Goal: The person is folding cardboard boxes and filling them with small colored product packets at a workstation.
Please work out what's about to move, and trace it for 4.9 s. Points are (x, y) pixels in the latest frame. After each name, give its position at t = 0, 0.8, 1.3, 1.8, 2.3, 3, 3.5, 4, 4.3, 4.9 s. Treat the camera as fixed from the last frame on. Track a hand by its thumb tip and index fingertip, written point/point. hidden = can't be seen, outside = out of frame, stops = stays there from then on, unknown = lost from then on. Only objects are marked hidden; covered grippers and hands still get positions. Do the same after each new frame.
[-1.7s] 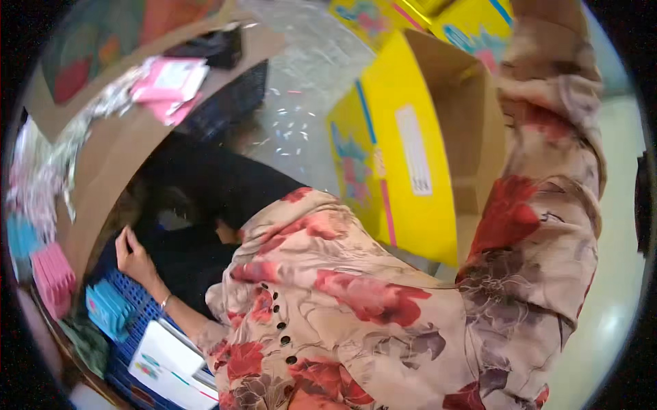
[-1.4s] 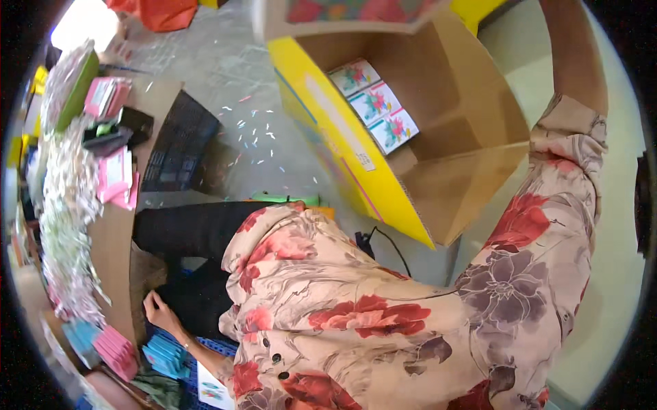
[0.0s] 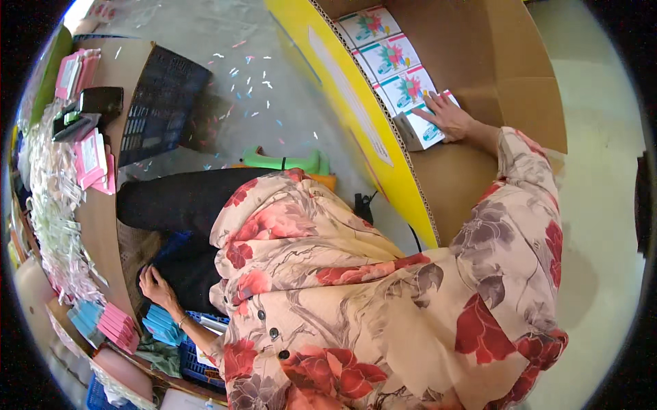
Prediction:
white folding box with window: (208, 348) (208, 348) (208, 348) (208, 348) (208, 348) (208, 348) (230, 376) (236, 380) (233, 381) (193, 345)
left hand: (150, 268)/(148, 266) (152, 267)/(151, 264) (151, 267)/(150, 264) (151, 267)/(149, 264) (160, 265)/(159, 264) (179, 314)/(171, 323) (255, 374)/(258, 380) (261, 368)/(275, 376) (267, 373)/(278, 381) (200, 355)/(197, 346)
right hand: (445, 135)/(413, 107) (441, 125)/(413, 105) (423, 119)/(404, 110) (404, 158)/(404, 156) (386, 65)/(387, 65) (123, 248)/(120, 256) (196, 338)/(187, 337) (219, 345)/(201, 343) (205, 343)/(209, 339) (185, 262)/(182, 255)

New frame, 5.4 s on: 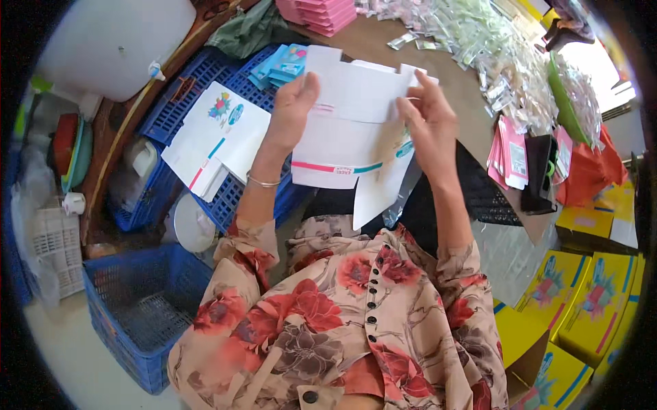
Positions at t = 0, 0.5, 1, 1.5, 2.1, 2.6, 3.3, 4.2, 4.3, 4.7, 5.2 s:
white folding box with window: (357, 128) (398, 126) (410, 131) (421, 135) (412, 170) (405, 168) (408, 146) (344, 99) (324, 89) (443, 146) (426, 129)
left hand: (310, 74)/(329, 76) (385, 107)/(354, 62) (376, 123)/(343, 63) (393, 145)/(385, 73) (435, 166)/(440, 140) (441, 184)/(455, 163) (419, 50)/(422, 32) outside unknown
right hand: (401, 99)/(411, 77) (448, 118)/(447, 123) (460, 145)/(432, 131) (449, 128)/(461, 134) (460, 194)/(478, 180) (420, 199)/(459, 194) (471, 170)/(465, 174) (427, 124)/(421, 126) (424, 138)/(422, 133) (547, 201)/(543, 150) (486, 138)/(479, 126)

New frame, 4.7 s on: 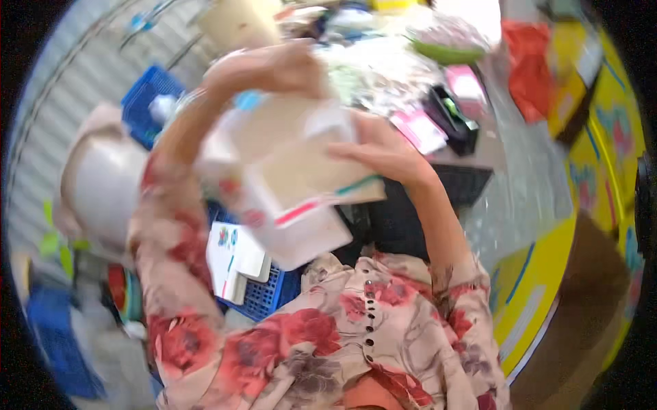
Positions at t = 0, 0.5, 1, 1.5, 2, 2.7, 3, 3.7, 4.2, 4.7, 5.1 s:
white folding box with window: (293, 179) (318, 173) (312, 150) (305, 140) (306, 151) (313, 152) (317, 151) (324, 167) (325, 166) (328, 168) (332, 168)
left hand: (311, 97)/(308, 84) (298, 167)/(243, 152) (295, 159)/(245, 141) (278, 147)/(253, 112) (306, 191)/(288, 162) (313, 178)/(264, 149) (315, 181)/(270, 152) (320, 181)/(283, 148) (317, 197)/(276, 150) (317, 196)/(304, 159) (316, 202)/(314, 175)
right hand: (329, 144)/(320, 122) (343, 144)/(343, 140) (329, 106)/(333, 92) (316, 103)/(311, 85) (347, 174)/(334, 167) (302, 144)/(314, 148) (305, 153)/(322, 151) (304, 149)/(320, 149) (312, 170)/(321, 168) (325, 174)/(333, 172) (370, 111)/(368, 97)

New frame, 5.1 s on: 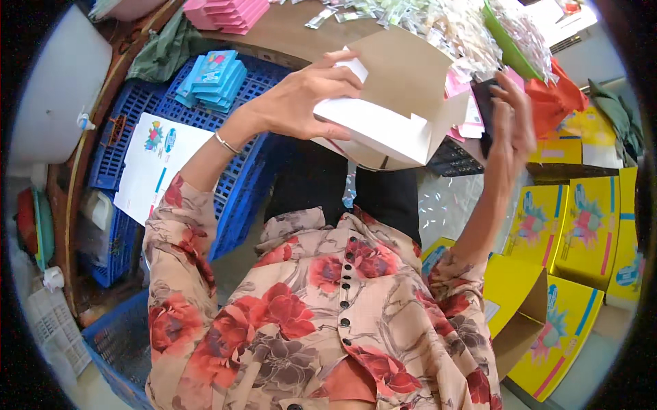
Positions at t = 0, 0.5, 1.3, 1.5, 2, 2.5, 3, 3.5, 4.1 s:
white folding box with window: (388, 105) (392, 106) (377, 102) (371, 105) (371, 105) (374, 107) (372, 106) (389, 90) (392, 50)
left hand: (340, 132)/(356, 97) (344, 142)/(363, 98) (353, 141)/(356, 77) (352, 143)/(351, 83) (356, 138)/(341, 94) (352, 138)/(334, 96) (350, 137)/(337, 90) (341, 114)/(323, 37) outside/(326, 6)
right hand: (502, 101)/(499, 81) (412, 104)/(439, 71) (418, 60)/(402, 62) (387, 98)/(391, 62) (385, 100)/(389, 59) (385, 94)/(386, 65) (367, 92)/(381, 70) (443, 120)/(439, 103) (446, 35)/(445, 40)

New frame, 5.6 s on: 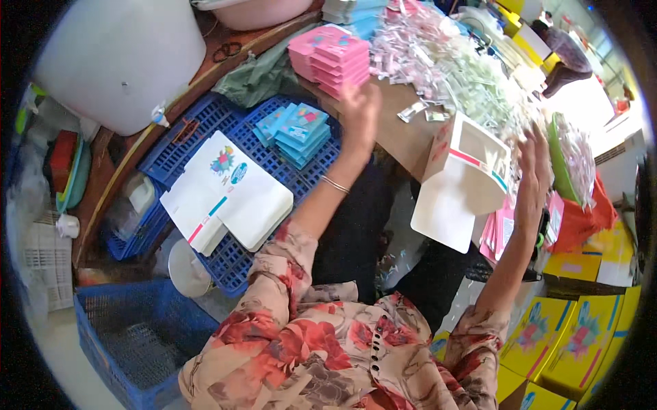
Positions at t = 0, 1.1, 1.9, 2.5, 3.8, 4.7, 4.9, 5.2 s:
single blue packet: (272, 124) (272, 124) (272, 124) (275, 115) (344, 191) (326, 195) (322, 193) (285, 206)
left hand: (375, 84)/(354, 79) (310, 70)/(296, 74) (276, 131)/(283, 142) (274, 123)/(262, 117) (348, 238)/(342, 153) (334, 218)/(311, 170) (309, 213)/(263, 185) (266, 201)/(260, 191)
right hand: (508, 143)/(510, 128) (356, 41)/(382, 44) (298, 115)/(312, 111) (315, 99)/(316, 104) (351, 175)/(324, 166) (347, 187)/(343, 190) (352, 185)/(344, 190) (305, 217)/(305, 227)

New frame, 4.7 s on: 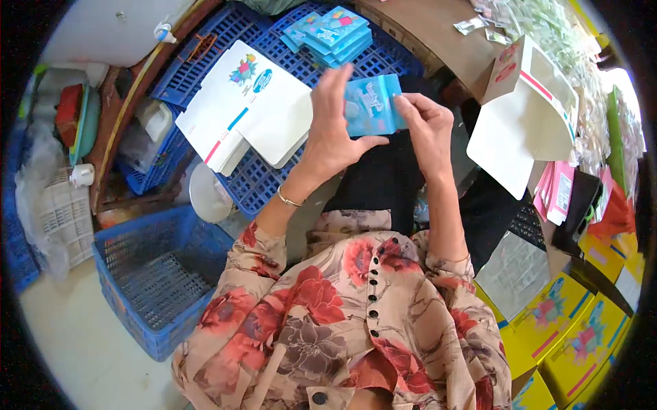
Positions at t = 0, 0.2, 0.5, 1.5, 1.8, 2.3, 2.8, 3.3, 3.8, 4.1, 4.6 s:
stack of blue packets: (340, 36) (340, 36) (340, 36) (340, 36) (343, 47) (342, 47) (354, 46) (343, 50) (365, 64) (372, 67) (378, 73)
single blue packet: (372, 106) (366, 103) (319, 117) (317, 25) (321, 26) (332, 23) (347, 28) (340, 36) (351, 40) (350, 36) (356, 41)
left hand: (379, 135)/(353, 69) (348, 125)/(291, 91) (295, 111)/(290, 101) (324, 4)/(320, 11) (332, 5)/(324, 11) (340, 49)/(312, 12) (358, 59)/(332, 10) (329, 35)/(325, 45) (365, 81)/(328, 42) (369, 94)/(327, 43) (376, 104)/(342, 45)
right hand: (399, 98)/(392, 101) (404, 98)/(394, 102) (343, 132)/(343, 144) (336, 68)/(349, 59) (359, 39)/(372, 43) (369, 37)/(362, 24) (345, 15)/(357, 21) (342, 32)/(343, 39) (381, 77)/(371, 41) (407, 88)/(404, 47) (381, 27)/(373, 28)

